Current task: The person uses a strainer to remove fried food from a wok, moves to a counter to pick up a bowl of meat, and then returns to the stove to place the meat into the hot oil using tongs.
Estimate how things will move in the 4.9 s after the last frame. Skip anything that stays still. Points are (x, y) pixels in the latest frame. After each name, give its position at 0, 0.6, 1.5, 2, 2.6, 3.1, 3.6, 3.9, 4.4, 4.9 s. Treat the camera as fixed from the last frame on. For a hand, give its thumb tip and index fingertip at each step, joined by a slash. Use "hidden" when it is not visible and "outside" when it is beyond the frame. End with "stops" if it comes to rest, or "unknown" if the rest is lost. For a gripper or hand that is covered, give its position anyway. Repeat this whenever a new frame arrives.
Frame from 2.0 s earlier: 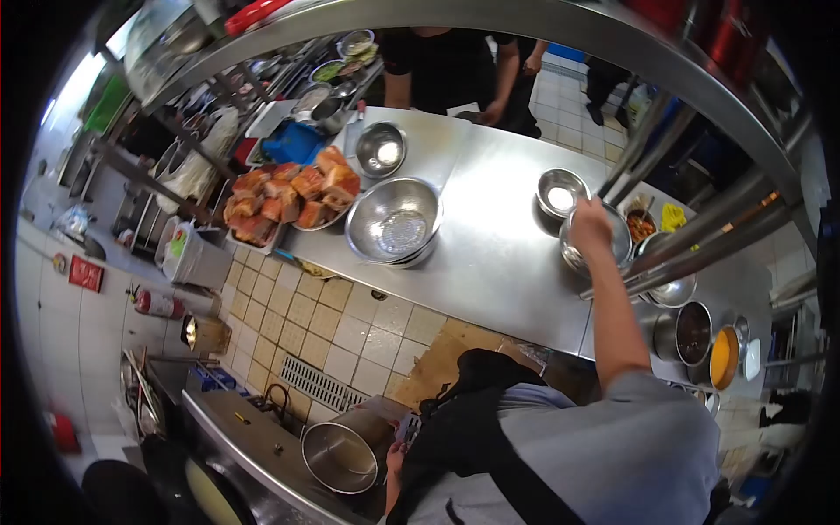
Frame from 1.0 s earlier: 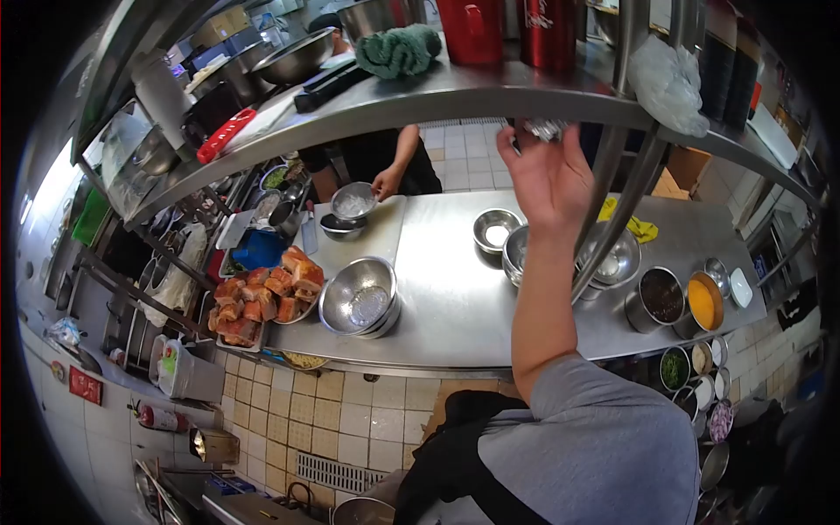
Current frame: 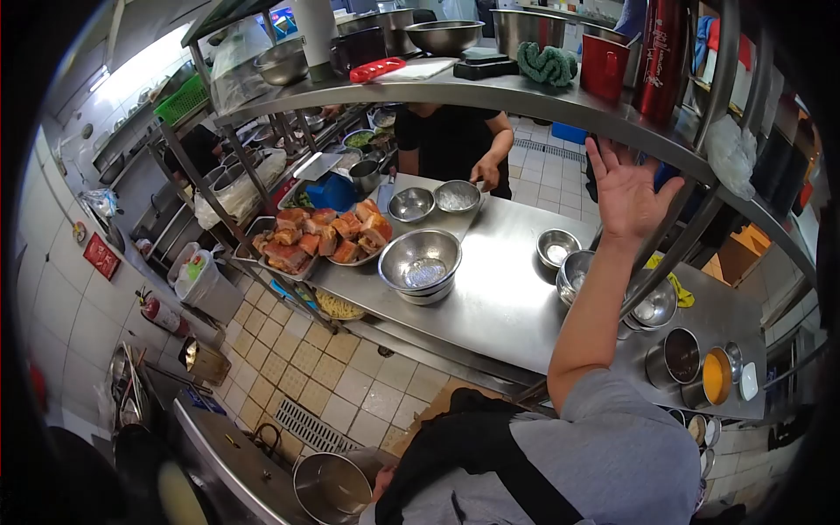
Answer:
left hand: (397, 465)/(395, 464) (406, 454)/(406, 450) (420, 441)/(419, 438) (418, 460)/(417, 457) (415, 448)/(415, 446) (411, 461)/(411, 458) unknown
right hand: (677, 170)/(660, 133) (672, 150)/(645, 118) (683, 175)/(659, 129) (677, 165)/(658, 131) (691, 169)/(682, 145) (699, 177)/(687, 147) (696, 195)/(688, 154) (683, 195)/(668, 157) (607, 190)/(600, 200) (667, 176)/(657, 149)

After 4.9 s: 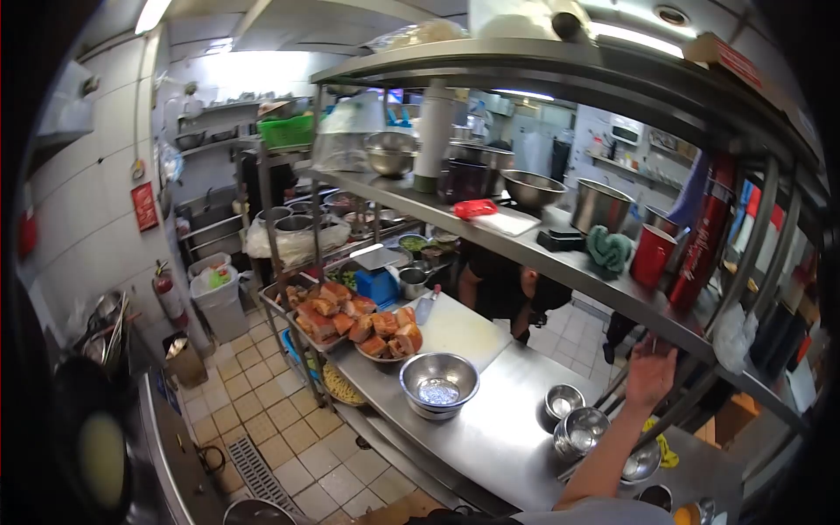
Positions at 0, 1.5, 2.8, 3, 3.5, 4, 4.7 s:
crumpled aluminum foil: hidden hidden (371, 470) (381, 472) (373, 472) (390, 467) (405, 486)
right hand: (675, 354)/(674, 332) (646, 325)/(652, 311) (386, 486)/(388, 494) (386, 486)/(390, 495) (390, 485)/(390, 473) (395, 475)/(395, 463) (414, 494)/(411, 478)

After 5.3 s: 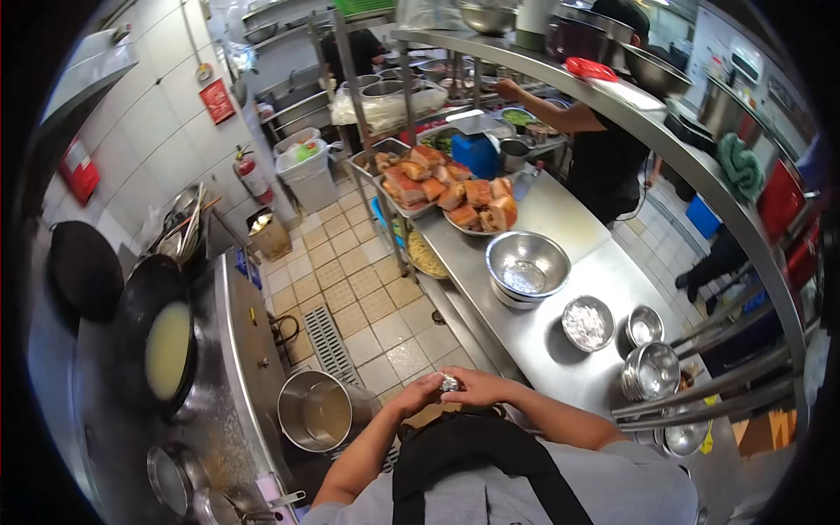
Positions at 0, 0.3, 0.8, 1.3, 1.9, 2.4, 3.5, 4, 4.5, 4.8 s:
crumpled aluminum foil: (449, 385) (440, 387) (450, 391) (478, 371) (446, 351) (199, 140) hidden hidden hidden hidden
left hand: (445, 380)/(450, 387) (433, 389)/(443, 395) (444, 394)/(450, 394) (471, 368)/(474, 365) (385, 393)/(395, 389) (336, 438)/(338, 432) (394, 464)/(395, 471) (427, 479)/(428, 482) (421, 513)/(423, 512) outside
right hand: (449, 395)/(443, 374) (455, 395)/(435, 373) (463, 400)/(435, 374) (476, 385)/(464, 359) (432, 359)/(435, 356) (180, 185)/(196, 88) (429, 368)/(431, 366) (471, 392)/(464, 392) (399, 402)/(403, 402) (374, 457)/(374, 450)

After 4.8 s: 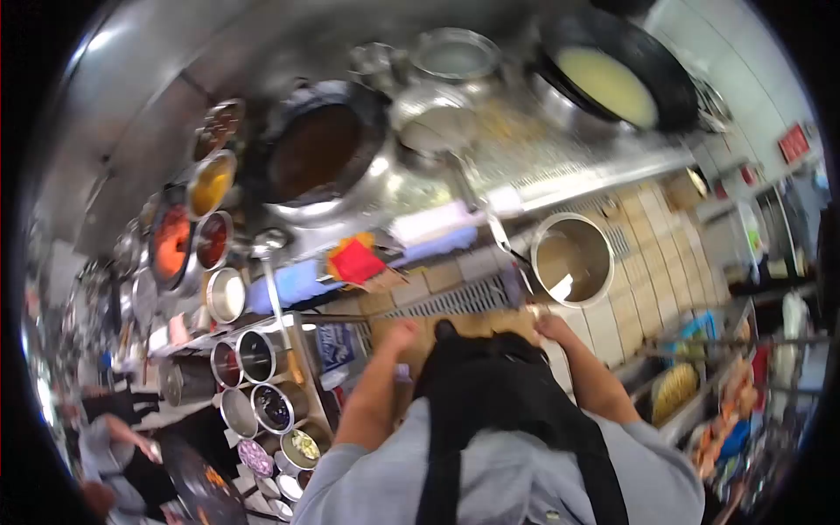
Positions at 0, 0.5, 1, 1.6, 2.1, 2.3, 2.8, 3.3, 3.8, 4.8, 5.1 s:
long metal tongs: hidden hidden hidden hidden hidden hidden hidden hidden (486, 504) (450, 469) (451, 468)
left hand: (413, 330)/(412, 330) (396, 376)/(397, 378) (512, 409)/(511, 411) (516, 425)/(514, 426) (491, 412)/(487, 411) (478, 442)/(477, 435) unknown
right hand: (532, 329)/(536, 327) (532, 287)/(534, 285) (521, 264)/(522, 259) (529, 267)/(526, 263) (519, 242)/(520, 242) (524, 255)/(532, 252) (497, 348)/(495, 339) (463, 429)/(468, 417) (556, 435)/(556, 431) (485, 427)/(468, 428) (484, 422)/(467, 423)

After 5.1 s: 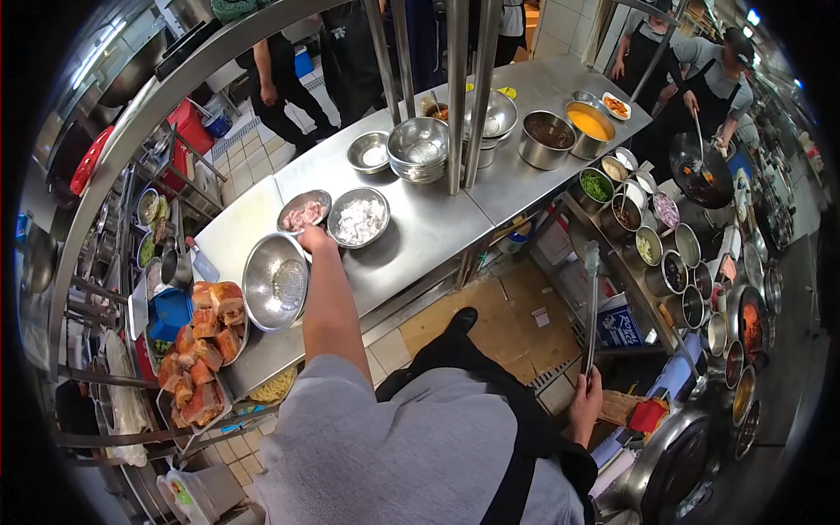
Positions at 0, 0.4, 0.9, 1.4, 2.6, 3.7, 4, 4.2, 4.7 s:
long metal tongs: (591, 318) (615, 315) (645, 391) (695, 446) (707, 489) (728, 442) (712, 465) stops
small steel bowl of raw meat: (304, 213) (329, 172) (659, 315) (732, 369) (741, 401) (751, 389) (749, 396) (746, 395) (729, 417)
left hand: (305, 221)/(308, 222) (331, 203)/(328, 199) (586, 308)/(588, 303) (663, 361)/(664, 360) (683, 368)/(683, 370) (694, 386)/(692, 385) (696, 390)/(693, 390) (691, 392)/(688, 391) (681, 409)/(678, 408)
right hand: (584, 377)/(592, 367) (624, 385)/(636, 365) (645, 454)/(660, 440) (676, 495)/(689, 489) (692, 509)/(691, 515) (718, 482)/(731, 474) (701, 504)/(713, 498) stops

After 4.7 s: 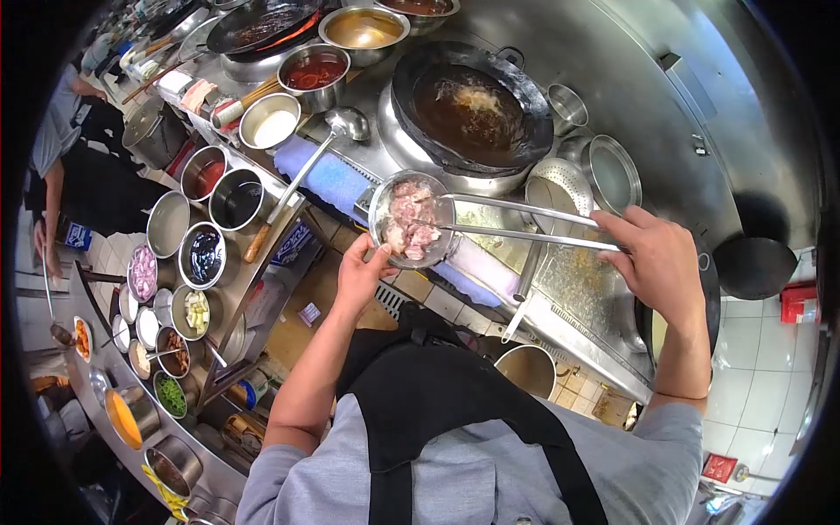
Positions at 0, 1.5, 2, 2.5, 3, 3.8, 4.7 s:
long metal tongs: (525, 220) (532, 178) (550, 130) (425, 196) (542, 142) (416, 230) (488, 207)
small steel bowl of raw meat: (412, 219) (380, 219) (356, 232) (336, 211) (358, 222) (327, 219) (346, 206)
left hand: (387, 247)/(386, 253) (353, 241)/(352, 249) (331, 254)/(327, 265) (329, 250)/(328, 258) (333, 252)/(334, 258) (321, 253)/(316, 266) (328, 238)/(330, 244)
right hand: (612, 256)/(608, 221) (650, 242)/(645, 197) (590, 168)/(598, 149) (523, 223)/(510, 181) (611, 204)/(614, 174) (511, 247)/(495, 211) (575, 255)/(574, 215)

